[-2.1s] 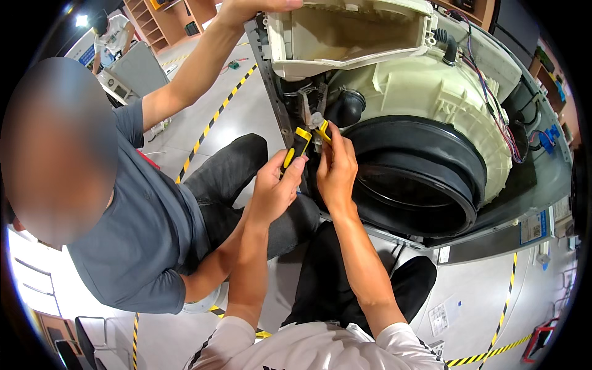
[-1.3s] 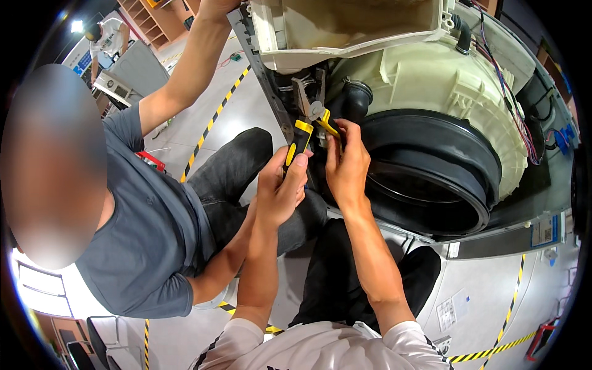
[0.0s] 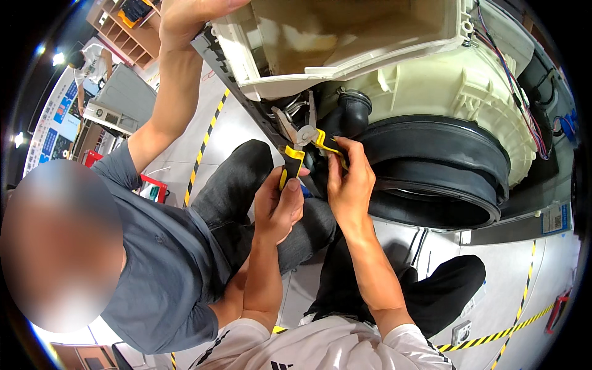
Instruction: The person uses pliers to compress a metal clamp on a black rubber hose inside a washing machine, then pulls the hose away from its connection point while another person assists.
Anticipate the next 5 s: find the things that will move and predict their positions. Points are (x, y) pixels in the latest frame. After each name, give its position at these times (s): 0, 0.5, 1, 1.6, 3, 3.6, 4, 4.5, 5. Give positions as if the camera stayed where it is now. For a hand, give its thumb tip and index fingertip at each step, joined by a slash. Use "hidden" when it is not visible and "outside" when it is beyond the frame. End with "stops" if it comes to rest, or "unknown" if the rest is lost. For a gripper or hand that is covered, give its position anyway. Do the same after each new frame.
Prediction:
yellow and black pliers: (304, 146) (310, 146) (309, 148) (313, 148) (320, 148) (328, 148) (327, 151) (324, 148) (346, 159)
black ribbed rubber hose: (294, 117) (294, 117) (294, 117) (294, 117) (294, 117) (294, 117) (294, 117) (294, 117) (301, 129)
left hand: (294, 179)/(304, 171) (303, 181)/(312, 174) (303, 179)/(311, 173) (304, 176)/(311, 156) (338, 230)/(334, 167) (343, 225)/(338, 164) (312, 240)/(308, 205) (299, 143)/(276, 129) (323, 140)/(282, 127)
right hand: (335, 155)/(338, 140) (340, 154)/(342, 140) (337, 157)/(341, 142) (316, 207)/(343, 134) (299, 196)/(335, 134) (308, 182)/(340, 138) (303, 184)/(328, 144) (304, 181)/(323, 142) (316, 199)/(332, 158)

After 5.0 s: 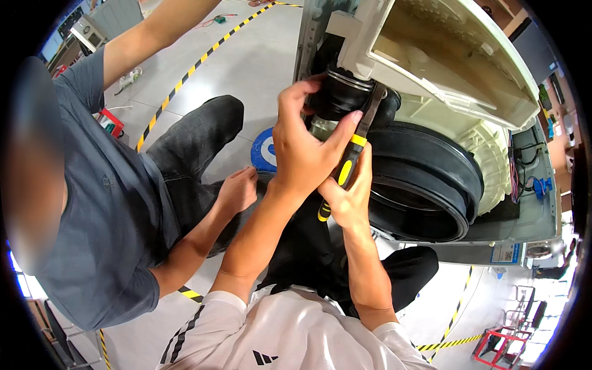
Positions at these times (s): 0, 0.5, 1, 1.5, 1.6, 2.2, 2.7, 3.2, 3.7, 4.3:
yellow and black pliers: (357, 143) (364, 145) (370, 148) (377, 146) (379, 147) (379, 145) (361, 146) (358, 147) (348, 147) (345, 146)
black ribbed rubber hose: (339, 98) (348, 94) (353, 102) (358, 95) (361, 98) (360, 92) (349, 94) (354, 103) (347, 105) (332, 101)
metal wire hose clamp: (350, 81) (365, 82) (365, 85) (373, 83) (374, 84) (370, 79) (349, 88) (349, 91) (339, 92) (331, 89)
left hand: (354, 117)/(320, 88) (366, 101)/(346, 75) (357, 119)/(338, 72) (373, 106)/(351, 78) (378, 109)/(352, 76) (377, 106)/(345, 77) (367, 106)/(340, 56) (348, 81)/(336, 55) (328, 95)/(337, 83) (334, 118)/(314, 79)
right hand: (316, 172)/(340, 138) (320, 167)/(351, 137) (329, 182)/(350, 144) (338, 177)/(363, 140) (337, 179)/(362, 141) (341, 182)/(365, 139) (327, 177)/(359, 135) (325, 180)/(351, 137) (318, 176)/(346, 138) (315, 175)/(342, 138)

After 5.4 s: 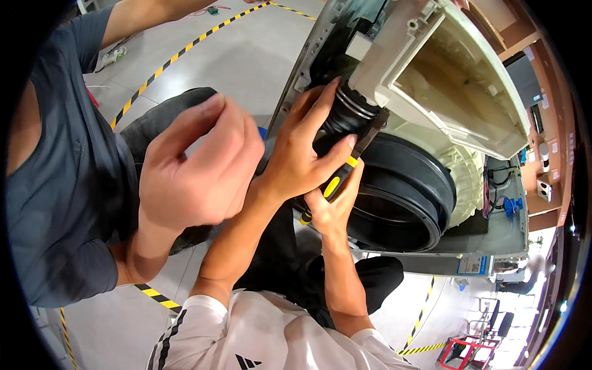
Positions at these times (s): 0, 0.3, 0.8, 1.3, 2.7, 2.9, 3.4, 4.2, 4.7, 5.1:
yellow and black pliers: (350, 163) (346, 157) (352, 155) (348, 147) (349, 145) (346, 139) stops
black ribbed rubber hose: (344, 120) (340, 107) (348, 104) (342, 94) (343, 93) (346, 88) stops
metal wire hose clamp: (354, 105) (349, 99) (357, 94) (349, 88) (354, 79) (356, 74) (356, 74) (351, 73) stops
left hand: (354, 135)/(338, 84) (346, 117)/(331, 76) (357, 123)/(340, 69) (342, 97)/(339, 73) (349, 104)/(341, 59) (353, 93)/(342, 56) (359, 100)/(346, 64) (358, 93)/(339, 56) stops
right hand: (308, 183)/(339, 149) (306, 177)/(340, 148) (308, 178)/(343, 145) (298, 159)/(343, 137) (304, 166)/(349, 138) (295, 165)/(334, 135) (302, 159)/(344, 129) (298, 161)/(341, 130) (298, 163)/(351, 126) (300, 165)/(350, 127)

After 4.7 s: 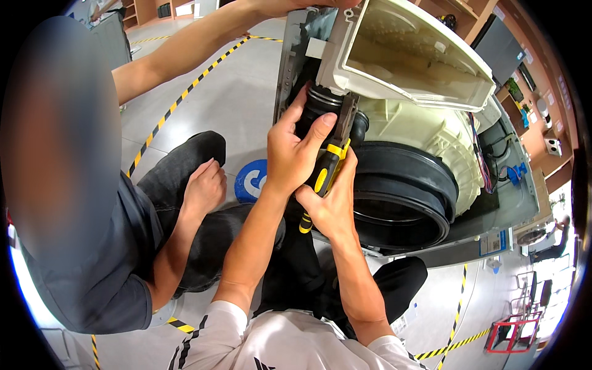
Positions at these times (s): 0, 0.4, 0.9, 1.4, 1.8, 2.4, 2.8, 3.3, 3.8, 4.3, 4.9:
yellow and black pliers: (335, 152) (336, 152) (340, 155) (338, 154) (336, 157) (342, 158) (343, 154) (339, 145) (341, 154) (341, 150) (346, 145)
black ribbed rubber hose: (320, 109) (319, 109) (335, 114) (334, 111) (325, 119) (324, 118) (329, 109) (323, 100) (324, 110) (324, 107) (327, 103)
metal wire hose clamp: (326, 98) (325, 98) (341, 107) (335, 104) (326, 103) (330, 104) (333, 98) (326, 88) (328, 100) (328, 94) (330, 89)
left hand: (332, 115)/(312, 85) (329, 115)/(311, 85) (321, 143)/(330, 126) (310, 153)/(319, 143) (307, 151)/(316, 127) (332, 132)/(316, 112) (337, 119)/(323, 108) (341, 106)/(323, 93) (337, 116)/(316, 94) (345, 110)/(327, 94) (339, 109)/(327, 84)
right hand: (298, 185)/(339, 142) (300, 187)/(338, 143) (304, 187)/(344, 145) (297, 184)/(335, 145) (304, 187)/(332, 150) (310, 185)/(339, 149) (310, 188)/(331, 150) (310, 180)/(332, 143) (311, 190)/(329, 151) (314, 184)/(337, 143) (319, 181)/(343, 142)

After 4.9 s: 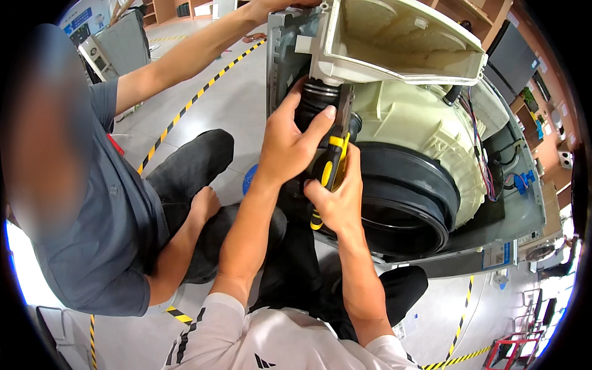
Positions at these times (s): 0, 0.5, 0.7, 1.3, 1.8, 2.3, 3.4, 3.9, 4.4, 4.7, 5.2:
yellow and black pliers: (337, 145) (320, 154) (314, 158) (316, 156) (316, 152) (312, 153) (300, 157) (320, 164) (341, 173) (346, 168) (348, 164)
black ribbed rubber hose: (315, 104) (302, 112) (301, 118) (301, 119) (300, 113) (299, 112) (304, 120) (302, 126) (320, 134) (324, 126) (324, 121)
metal wire hose clamp: (322, 90) (310, 102) (311, 108) (306, 105) (308, 100) (302, 103) (298, 110) (306, 112) (326, 117) (333, 111) (334, 107)
left hand: (326, 108)/(318, 85) (307, 115)/(291, 89) (298, 112)/(293, 96) (301, 138)/(289, 104) (309, 122)/(289, 101) (303, 121)/(282, 100) (292, 111)/(293, 107) (310, 145)/(289, 111) (337, 143)/(307, 113) (342, 128)/(318, 110) (337, 132)/(294, 63)
right hand: (308, 179)/(335, 143) (292, 186)/(320, 153) (284, 184)/(314, 154) (282, 179)/(318, 151) (283, 178)/(315, 149) (283, 181)/(312, 150) (278, 179)/(308, 148) (289, 194)/(318, 157) (309, 213)/(329, 172) (314, 206)/(337, 163) (316, 205)/(339, 162)

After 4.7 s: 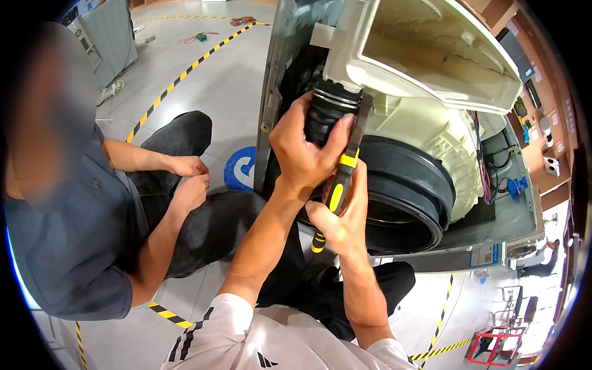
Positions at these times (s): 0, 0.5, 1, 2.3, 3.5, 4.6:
yellow and black pliers: (348, 162) (350, 158) hidden (343, 153) (324, 156) (334, 150)
black ribbed rubber hose: (327, 115) (331, 109) (341, 105) (335, 107) (317, 109) (326, 102)
metal wire hose clamp: (337, 98) (339, 95) hidden (336, 94) (313, 100) (327, 92)
left hand: (348, 118)/(322, 96) (342, 123)/(304, 41) (344, 111)/(360, 11) (341, 112)/(364, 42) (320, 117)/(304, 23) (330, 103)/(324, 61)

